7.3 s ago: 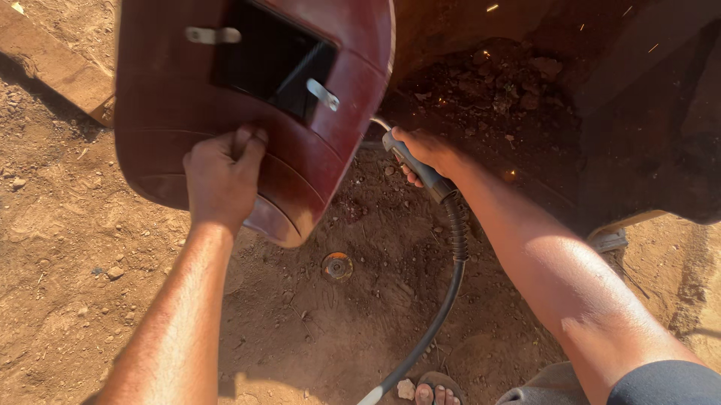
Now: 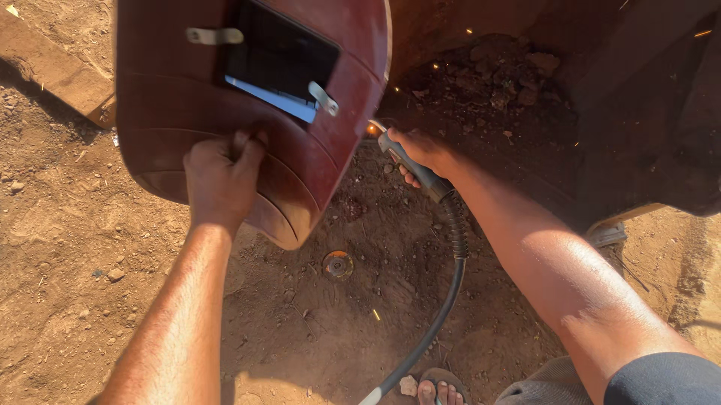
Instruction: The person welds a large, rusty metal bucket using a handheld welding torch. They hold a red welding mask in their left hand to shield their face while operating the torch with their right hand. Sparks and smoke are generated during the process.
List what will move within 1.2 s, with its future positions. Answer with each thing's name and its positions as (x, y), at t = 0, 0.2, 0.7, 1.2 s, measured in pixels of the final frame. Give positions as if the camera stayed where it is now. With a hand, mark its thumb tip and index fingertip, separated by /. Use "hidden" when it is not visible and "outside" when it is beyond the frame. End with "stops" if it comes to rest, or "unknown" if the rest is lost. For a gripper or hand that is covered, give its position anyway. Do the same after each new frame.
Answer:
red welding mask: (250, 110) (200, 101) (214, 105) (214, 109)
left hand: (258, 138)/(253, 160) (229, 123)/(228, 158) (239, 129)/(235, 166) (238, 133)/(232, 164)

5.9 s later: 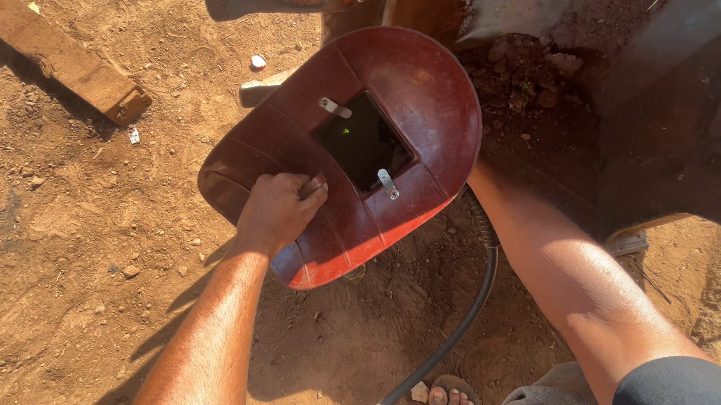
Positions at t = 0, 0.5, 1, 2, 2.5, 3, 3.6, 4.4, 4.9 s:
red welding mask: (340, 158) (341, 158) (256, 116) (265, 124) (357, 166) (340, 167) stops
welding torch with black cable: hidden hidden hidden (433, 168) (484, 228) (477, 215) stops
left hand: (326, 186)/(314, 197) (326, 186)/(315, 198) (263, 144)/(257, 170) (269, 154)/(263, 173) (337, 190)/(322, 200) (325, 190)/(308, 204) stops

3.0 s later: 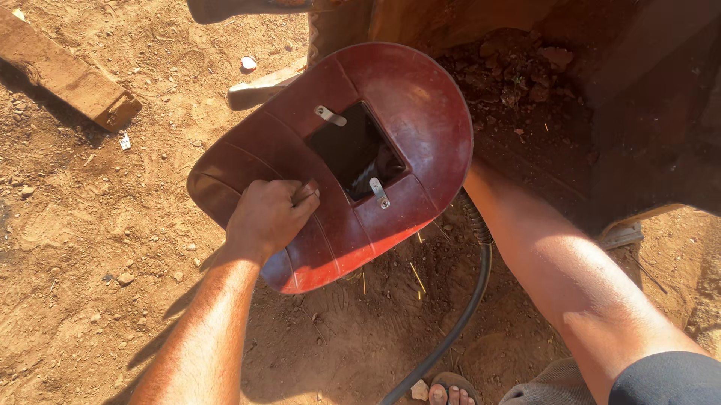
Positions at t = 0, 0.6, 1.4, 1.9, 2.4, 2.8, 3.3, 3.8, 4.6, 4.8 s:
red welding mask: (332, 166) (333, 165) (334, 164) (332, 165) (333, 163) (329, 162) (333, 163) (329, 161) (207, 118) (221, 122)
welding torch with black cable: (472, 211) (473, 212) (475, 213) (473, 212) (474, 212) (470, 208) (471, 210) (468, 208) (447, 158) (434, 161)
left hand: (318, 190)/(301, 204) (319, 190)/(304, 201) (320, 191)/(305, 201) (318, 190)/(303, 202) (318, 190)/(304, 199) (317, 190)/(303, 199) (319, 190)/(304, 198) (317, 190)/(302, 201) (227, 138)/(232, 159) (234, 147)/(240, 161)
right hand: (405, 128)/(411, 152) (405, 127)/(410, 150) (404, 126)/(409, 147) (403, 126)/(408, 146) (402, 127)/(406, 145) (402, 127)/(406, 145) (401, 127)/(404, 144) (400, 129)/(402, 144) (418, 127)/(417, 132) (402, 133)/(402, 135)

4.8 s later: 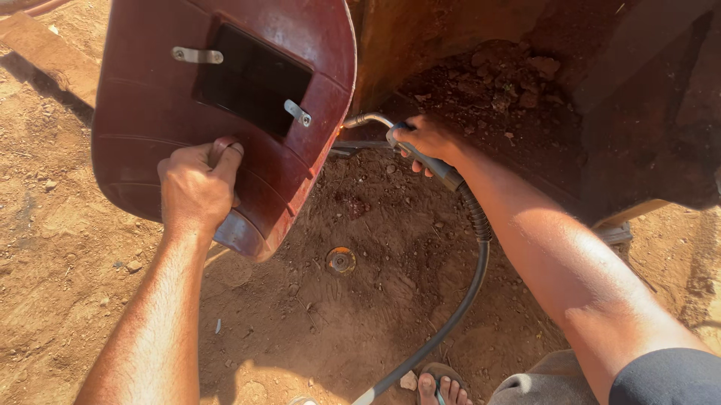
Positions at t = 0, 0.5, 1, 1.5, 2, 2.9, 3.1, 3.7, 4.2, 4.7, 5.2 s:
red welding mask: (223, 121) (228, 126) (310, 156) (333, 170) stops
welding torch with black cable: (429, 161) (420, 164) (448, 184) (472, 216) stops
left hand: (235, 144)/(241, 158) (238, 148)/(241, 172) (299, 179)/(286, 192) (317, 189)/(306, 199) (315, 189)/(302, 200) stops

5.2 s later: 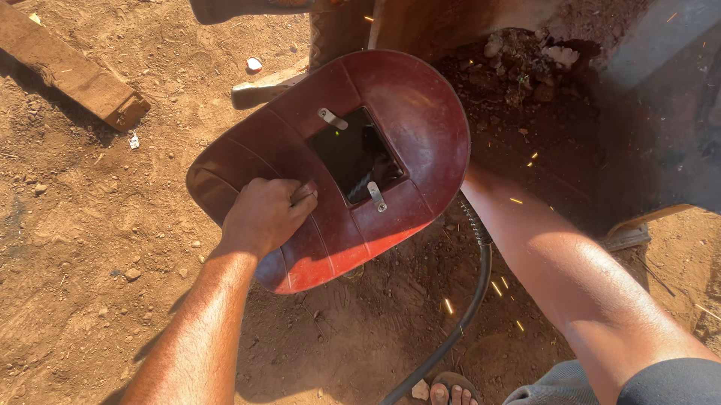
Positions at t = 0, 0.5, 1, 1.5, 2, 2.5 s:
red welding mask: (329, 170) (329, 170) (264, 121) (204, 117) (296, 144) (332, 176)
welding torch with black cable: (471, 214) (472, 214) (430, 164) (424, 165) hidden hidden
left hand: (317, 193)/(300, 206) (316, 192)/(300, 205) (262, 153)/(260, 172) (232, 143)/(233, 178) (290, 175)/(275, 191) (317, 195)/(305, 205)

